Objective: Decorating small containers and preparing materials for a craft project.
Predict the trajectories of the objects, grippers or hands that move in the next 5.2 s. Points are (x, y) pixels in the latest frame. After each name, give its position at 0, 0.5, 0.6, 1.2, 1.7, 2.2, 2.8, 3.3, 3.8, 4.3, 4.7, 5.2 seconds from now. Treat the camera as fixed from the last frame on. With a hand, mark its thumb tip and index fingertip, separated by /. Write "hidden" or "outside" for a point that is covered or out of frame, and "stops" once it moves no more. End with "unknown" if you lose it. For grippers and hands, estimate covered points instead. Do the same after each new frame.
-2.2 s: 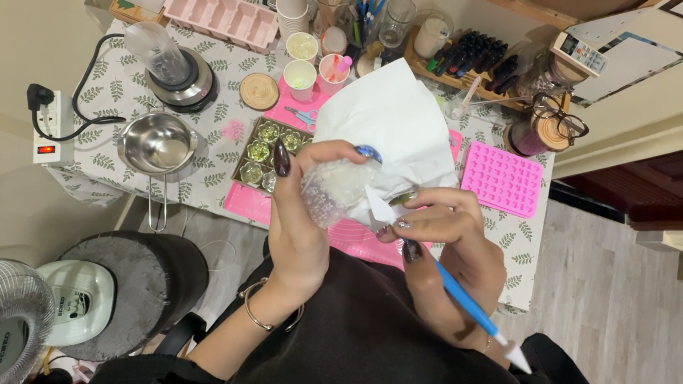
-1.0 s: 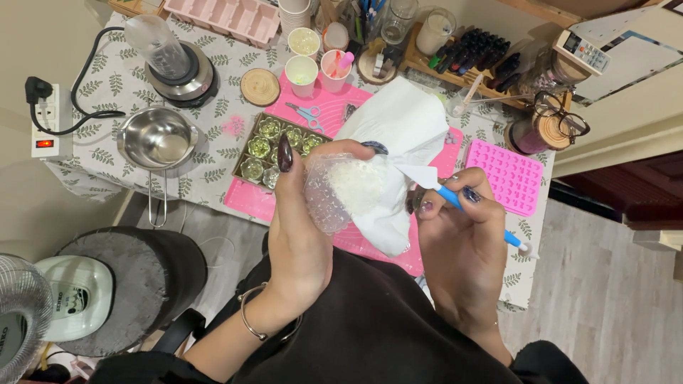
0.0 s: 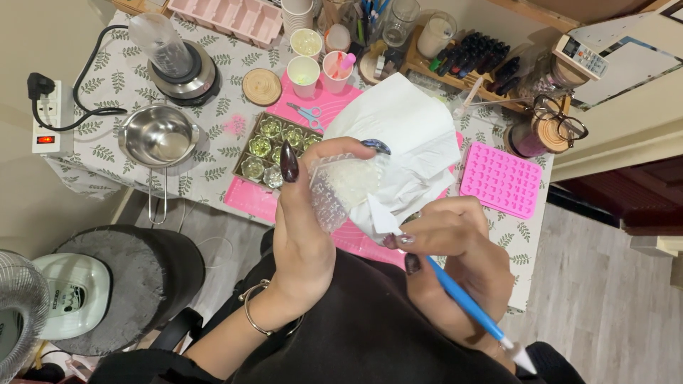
clear bumpy silicone mold: (341, 188) (340, 185) (341, 186) (344, 185) (347, 188) (350, 190) (357, 192) (350, 185) (341, 174) (338, 167) (334, 160) (338, 168)
blue sculpting tool with white tips: (452, 286) (472, 271) (470, 277) (452, 277) (469, 276) (459, 279) (457, 275) (461, 261) (455, 232) (441, 194) (419, 202) (409, 206)
white tissue: (397, 147) (404, 156) (401, 152) (407, 151) (409, 150) (404, 146) (406, 153) (406, 156) (393, 170) (379, 183) (373, 160) (372, 172)
left hand: (297, 165)/(362, 156) (289, 152)/(359, 152) (295, 156)/(361, 153) (298, 160)/(363, 151) (301, 160)/(367, 151) (307, 160)/(372, 158) (321, 162)/(380, 166) (312, 155)/(373, 153) (300, 137)/(363, 147) (302, 136)/(357, 144) (300, 124)/(356, 135) (312, 135)/(358, 148)
right hand: (416, 257)/(407, 241) (437, 239)/(434, 240) (438, 244)/(432, 243) (417, 245)/(413, 233) (442, 251)/(436, 244) (421, 254)/(413, 241) (418, 248)/(405, 237) (426, 223)/(425, 218) (418, 206)/(409, 194) (400, 171)/(390, 166) (391, 191)/(388, 171) (379, 193)/(378, 179)

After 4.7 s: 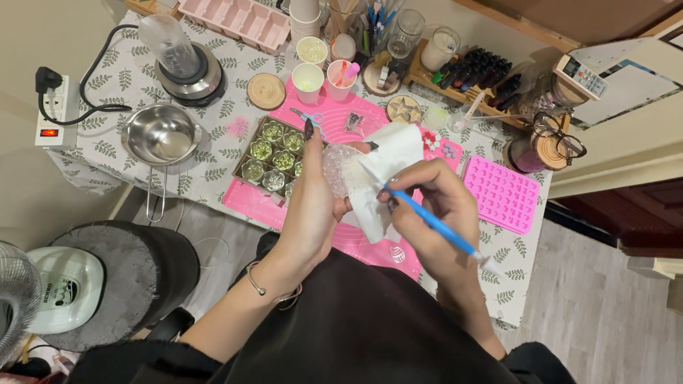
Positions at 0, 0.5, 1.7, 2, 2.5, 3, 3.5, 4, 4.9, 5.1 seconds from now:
clear bumpy silicone mold: (344, 171) (347, 178) (353, 183) (346, 183) (316, 177) (319, 182) (362, 202) (341, 209) (204, 150) (88, 119)
blue sculpting tool with white tips: (427, 217) (416, 219) (420, 247) (425, 236) (443, 230) (433, 232) (448, 232) (469, 247) (381, 127) (307, 77)
white tissue: (382, 173) (381, 184) (390, 186) (389, 189) (369, 193) (368, 189) (392, 210) (425, 217) (321, 115) (244, 67)
left hand: (313, 135)/(366, 147) (323, 145)/(367, 159) (325, 145)/(373, 163) (318, 147)/(366, 159) (295, 137)/(361, 154) (292, 142)/(360, 154) (348, 167)/(397, 189) (324, 180)/(363, 194) (171, 130)/(215, 128) (43, 99)/(96, 91)
right hand: (399, 204)/(397, 184) (386, 204)/(386, 191) (393, 216)/(395, 202) (396, 211)/(398, 201) (407, 211)/(407, 200) (408, 211)/(413, 200) (422, 202)/(406, 204) (445, 215)/(434, 211) (340, 103)/(331, 98) (257, 48)/(244, 43)

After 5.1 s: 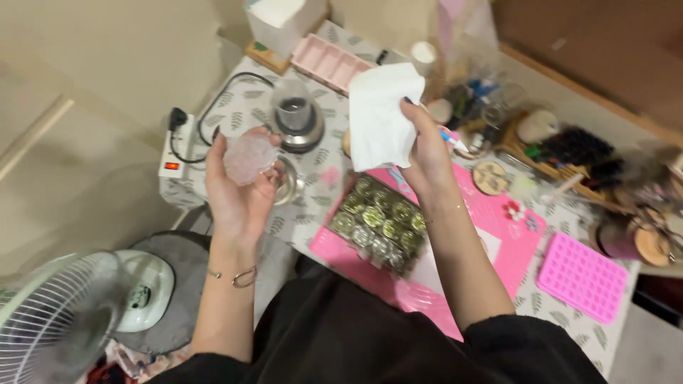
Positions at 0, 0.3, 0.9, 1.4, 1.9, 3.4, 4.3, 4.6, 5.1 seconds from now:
clear bumpy silicone mold: (250, 158) (185, 132) (218, 108) (343, 180) (347, 182) (461, 236) (454, 225) (448, 193) (421, 209)
blue sculpting tool with white tips: (447, 138) (295, 68) (411, 155) (472, 201) (498, 205) (571, 283) (579, 258) stops
white tissue: (383, 117) (300, 97) (346, 77) (446, 190) (457, 204) (512, 261) (532, 248) (529, 254) (529, 254)
round wood slice coaster: (456, 235) (456, 235) (456, 235) (456, 235) (456, 235) (456, 235) (456, 235) (455, 228) (469, 228)
left hand: (219, 137)/(262, 133) (153, 111)/(195, 111) (197, 86)/(234, 93) (339, 152)/(363, 175) (338, 157)/(364, 173) (464, 215)/(471, 230) (455, 212)/(454, 216) (450, 180)/(451, 181) (413, 195)/(417, 196)
right hand: (406, 104)/(386, 94) (329, 98)/(317, 92) (376, 86)/(365, 78) (464, 201)/(455, 190) (463, 215)/(461, 208) (506, 272)/(514, 270) (491, 263)/(502, 246) (454, 245)/(481, 219) (455, 252)/(454, 233)

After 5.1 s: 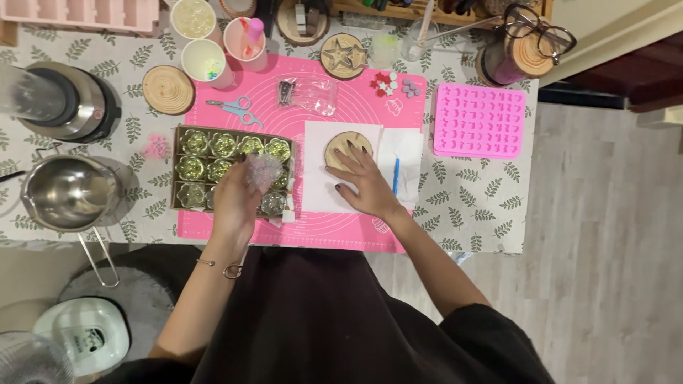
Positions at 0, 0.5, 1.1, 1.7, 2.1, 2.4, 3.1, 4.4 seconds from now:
clear bumpy silicone mold: (264, 171) (268, 173) (270, 180) (278, 175) (340, 124) (367, 106) (376, 115) (376, 115)
blue sculpting tool with white tips: (396, 175) (396, 175) (396, 175) (396, 175) (396, 175) (412, 157) (467, 128) (464, 120)
white tissue: (400, 160) (400, 160) (400, 160) (400, 160) (400, 160) (400, 160) (400, 160) (352, 173)
round wood slice coaster: (348, 153) (346, 156) (345, 157) (361, 116) (366, 104) (375, 116) stops
left hand: (241, 162)/(255, 157) (248, 164)/(256, 164) (247, 172)/(260, 167) (260, 172)/(266, 169) (325, 113)/(329, 109) (361, 97)/(361, 94) (388, 218)/(389, 196) (333, 213)/(313, 170)
right hand: (339, 189)/(326, 170) (325, 206)/(313, 182) (352, 182)/(342, 134) (355, 144)/(364, 90) (368, 123)/(385, 92) (401, 173)/(411, 169) (447, 143)/(456, 149) (363, 220)/(363, 188)

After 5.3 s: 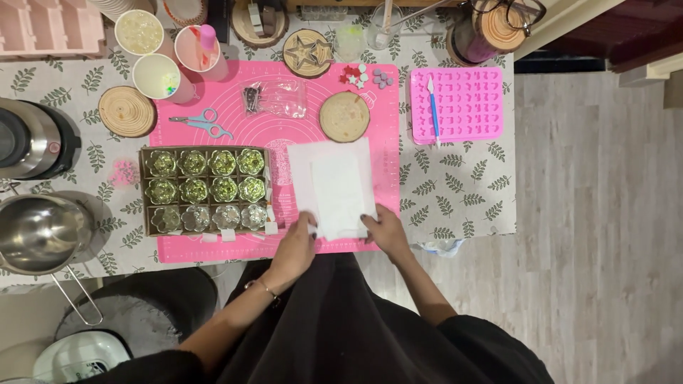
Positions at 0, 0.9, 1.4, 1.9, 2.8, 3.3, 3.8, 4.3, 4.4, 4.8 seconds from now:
white tissue: (337, 192) (334, 177) (333, 180) (357, 193) (363, 183) (390, 183) (387, 186) stops
flat white paper napkin: (330, 188) (333, 181) (331, 181) (355, 192) (358, 185) (384, 188) (382, 190) stops
left hand: (312, 239)/(309, 219) (341, 211)/(340, 180) (343, 214)/(348, 228) (333, 211)/(348, 179) (358, 195)/(349, 175) (383, 195)/(374, 159) (380, 198)/(372, 163) stops
right hand: (364, 216)/(363, 213) (349, 201)/(349, 171) (353, 199)/(346, 185) (371, 187)/(353, 177) (438, 119)/(450, 107) (432, 120)/(428, 110) (432, 117)/(427, 110) (427, 120)/(421, 114) (425, 123)/(419, 116) (421, 121)/(413, 117)

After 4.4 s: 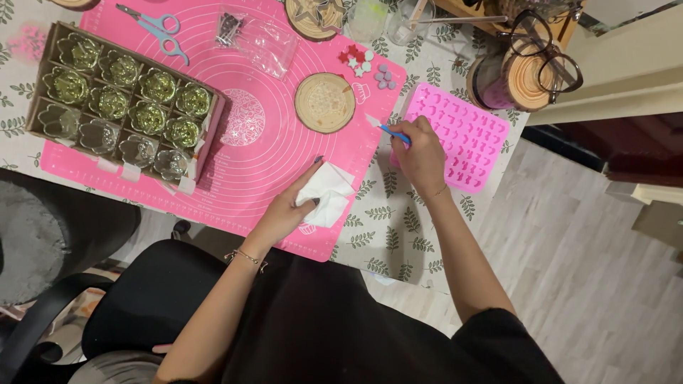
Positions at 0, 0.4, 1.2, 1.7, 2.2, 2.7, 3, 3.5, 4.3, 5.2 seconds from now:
blue sculpting tool with white tips: (397, 134) (391, 131) (380, 157) (380, 179) (369, 198) (352, 205) (346, 202) (341, 205) (352, 199) (331, 255)
white tissue: (327, 195) (325, 197) (325, 226) (293, 268) (248, 278) (154, 213) (134, 87) (121, 28) (292, 309) (317, 286)
flat white paper napkin: (327, 195) (325, 197) (325, 226) (293, 268) (248, 278) (154, 213) (134, 87) (121, 28) (292, 309) (317, 286)
paper cup with green wax residue: outside outside outside outside outside outside outside outside (287, 269) (308, 247)
left hand: (315, 203)/(322, 161) (314, 207)/(319, 161) (312, 233)/(329, 197) (286, 261)/(299, 251) (253, 240)/(258, 261) (160, 173)/(143, 134) (139, 42)/outside outside (299, 280)/(270, 255) (322, 260)/(293, 236)
right hand: (396, 138)/(394, 129) (394, 134)/(386, 126) (388, 162)/(378, 155) (383, 184)/(376, 174) (370, 202)/(368, 191) (353, 211)/(354, 199) (347, 207)/(348, 196) (343, 210)/(342, 196) (356, 199)/(350, 189) (343, 255)/(329, 249)

